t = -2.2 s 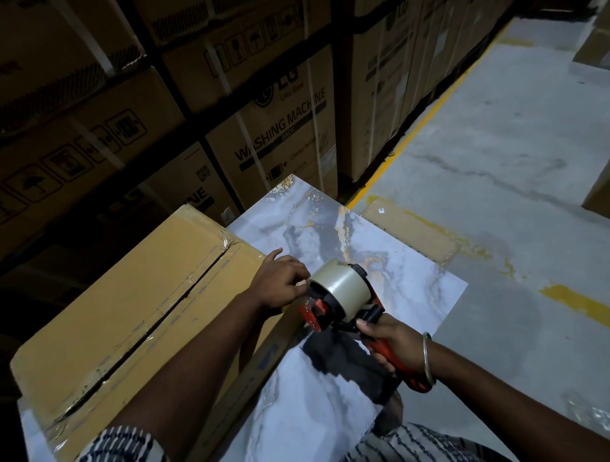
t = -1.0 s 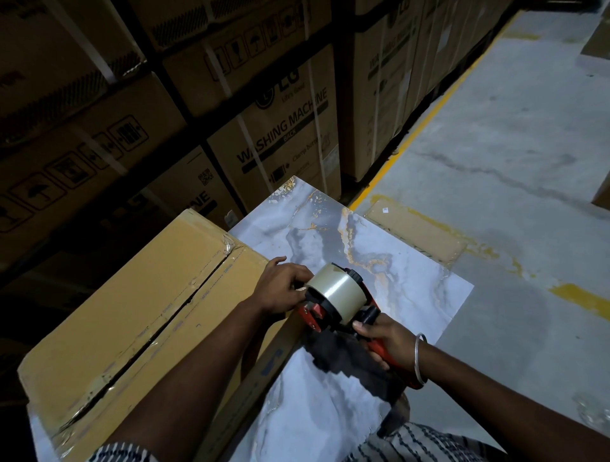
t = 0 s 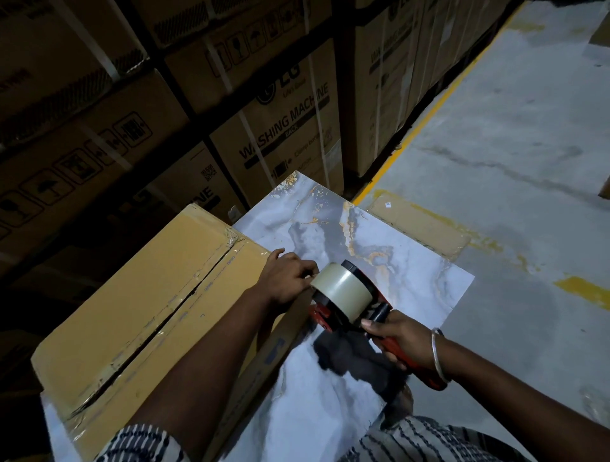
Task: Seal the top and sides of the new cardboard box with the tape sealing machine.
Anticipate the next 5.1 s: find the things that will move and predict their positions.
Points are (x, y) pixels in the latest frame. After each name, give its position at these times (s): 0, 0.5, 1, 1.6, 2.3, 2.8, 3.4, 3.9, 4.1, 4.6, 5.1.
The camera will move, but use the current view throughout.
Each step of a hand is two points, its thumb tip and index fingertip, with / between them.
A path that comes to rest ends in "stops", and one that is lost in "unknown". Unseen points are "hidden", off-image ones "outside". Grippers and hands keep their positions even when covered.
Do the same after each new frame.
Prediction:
red and black tape dispenser: (356, 309) (356, 308) (346, 304) (391, 272) (375, 272) (381, 270) stops
left hand: (312, 276)/(316, 278) (317, 280)/(323, 280) (314, 280)/(316, 280) (313, 279)/(309, 285) (321, 301)/(323, 265) (313, 292)/(331, 277) (296, 294)/(272, 263) (288, 299)/(283, 278) (290, 293)/(284, 281) (287, 288)/(284, 284) (276, 287)/(280, 283)
right hand: (359, 324)/(391, 354) (356, 320)/(385, 351) (347, 317)/(380, 342) (392, 285)/(403, 292) (380, 283)/(394, 284) (347, 283)/(367, 255) (312, 288)/(297, 285) (291, 294)/(287, 276) (295, 289)/(291, 275) (296, 280)/(296, 288) (254, 256)/(263, 246)

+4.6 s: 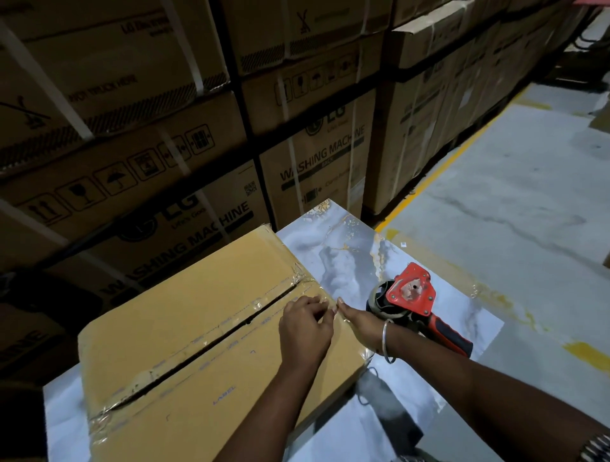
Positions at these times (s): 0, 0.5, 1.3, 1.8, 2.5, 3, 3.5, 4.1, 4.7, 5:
left hand: (332, 306)/(326, 302) (320, 305)/(325, 301) (287, 249)/(274, 237) (268, 222)/(271, 227) (283, 240)/(270, 244) (279, 240)/(270, 242) (283, 244)/(274, 248) (283, 278)/(279, 260) (277, 348)/(261, 317) (276, 347)/(256, 317)
right hand: (336, 301)/(330, 310) (301, 271)/(305, 264) (287, 258)/(293, 253) (284, 263)/(288, 253) (287, 261)/(289, 245) (285, 269)/(287, 254) (286, 272)/(295, 257) (283, 274)/(291, 268) (292, 284)/(292, 261) (294, 313)/(304, 305)

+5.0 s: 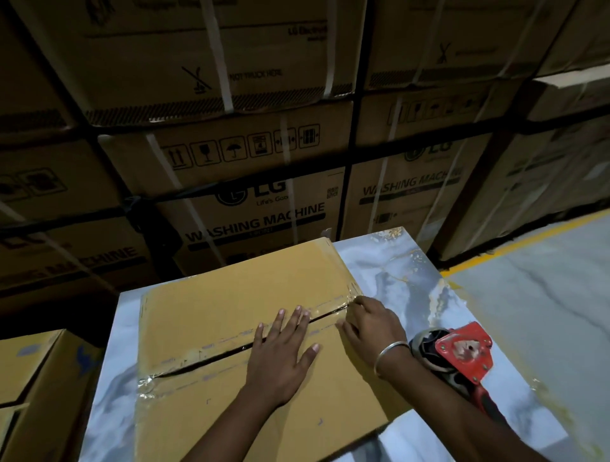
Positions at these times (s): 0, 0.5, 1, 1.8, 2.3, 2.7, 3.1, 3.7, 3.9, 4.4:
left hand: (316, 343)/(306, 308) (286, 372)/(265, 331) (255, 381)/(227, 355) (242, 376)/(224, 341) (208, 375)/(200, 342) (204, 381)/(191, 338) (158, 392)/(134, 366) (134, 387)/(136, 369) (126, 428)/(142, 402) outside/(133, 444)
right hand: (341, 319)/(352, 317) (333, 334)/(342, 299) (327, 340)/(335, 302) (301, 351)/(312, 311) (291, 349)/(303, 311) (213, 383)/(258, 331) (199, 399)/(234, 342) (190, 410)/(225, 350) (195, 405)/(220, 360) (200, 405)/(221, 363)

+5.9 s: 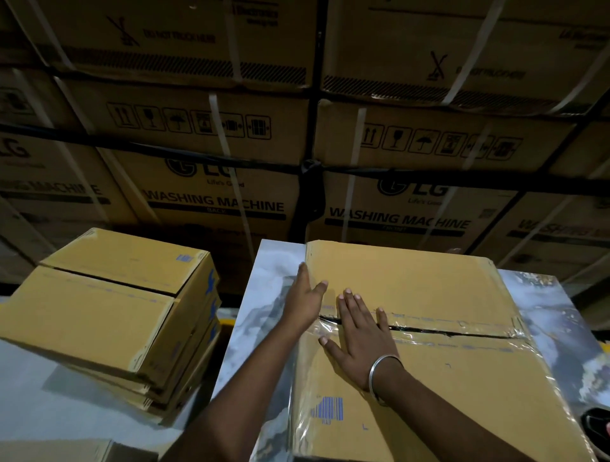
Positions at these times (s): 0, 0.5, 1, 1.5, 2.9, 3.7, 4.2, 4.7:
brown cardboard box with dark centre seam: (424, 343) (424, 343) (424, 343) (424, 343) (384, 344) (401, 355) (411, 358) outside
left hand: (323, 279)/(302, 260) (319, 244)/(306, 233) (316, 251)/(306, 244) (314, 251)/(307, 250) (260, 305)/(254, 303) (341, 337)/(316, 307) (355, 333)/(323, 318) (608, 333)/(520, 324)
right hand: (325, 336)/(342, 292) (324, 333)/(342, 293) (324, 333)/(342, 293) (323, 334)/(342, 294) (383, 327)/(384, 322) (466, 370)/(507, 368) (487, 367)/(528, 407) outside

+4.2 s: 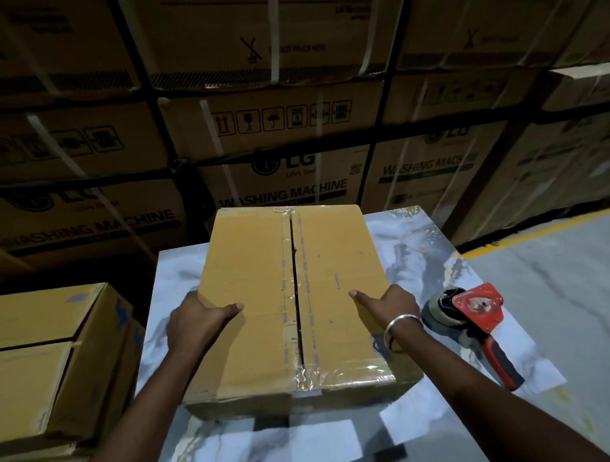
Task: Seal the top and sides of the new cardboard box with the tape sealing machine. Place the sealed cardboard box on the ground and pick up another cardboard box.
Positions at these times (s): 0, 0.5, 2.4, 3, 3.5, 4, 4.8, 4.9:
brown cardboard box with dark centre seam: (297, 305) (423, 237) (501, 298) (484, 306) (502, 293) stops
left hand: (240, 301)/(212, 300) (377, 227)/(332, 242) unknown
right hand: (353, 288)/(386, 306) (481, 207)/(513, 226) (538, 297)/(554, 301) (526, 313)/(534, 309) (544, 298)/(541, 299) (546, 275)/(551, 279) (339, 343)/(347, 347) (304, 346)/(311, 350)

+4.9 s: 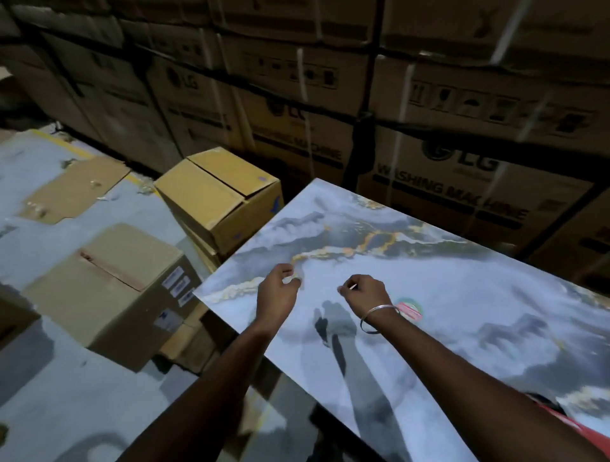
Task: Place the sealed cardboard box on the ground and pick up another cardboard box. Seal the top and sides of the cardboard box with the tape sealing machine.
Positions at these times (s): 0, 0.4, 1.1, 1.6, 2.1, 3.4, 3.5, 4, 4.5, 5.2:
red and black tape dispenser: (572, 422) (572, 422) (572, 422) (572, 422) (572, 422) (572, 422) (572, 422) (572, 422) (572, 422) (555, 452)
brown cardboard box with untaped flaps: (219, 192) (219, 192) (219, 192) (219, 196) (220, 180) (365, 264) stops
left hand: (298, 277)/(293, 268) (239, 233)/(236, 229) (205, 188)/(198, 185) (211, 202)/(180, 213) (188, 167)/(178, 187) (321, 245)/(306, 228) (325, 244)/(309, 227) (324, 242)/(327, 224) (375, 261)/(379, 230) (374, 263)/(388, 245)
right hand: (339, 287)/(342, 296) (282, 234)/(286, 242) (252, 175)/(260, 171) (248, 179)/(269, 173) (229, 145)/(258, 147) (405, 302)/(458, 338) (403, 307)/(454, 342) (367, 277)/(386, 258) (369, 282)/(391, 267) (518, 449)/outside

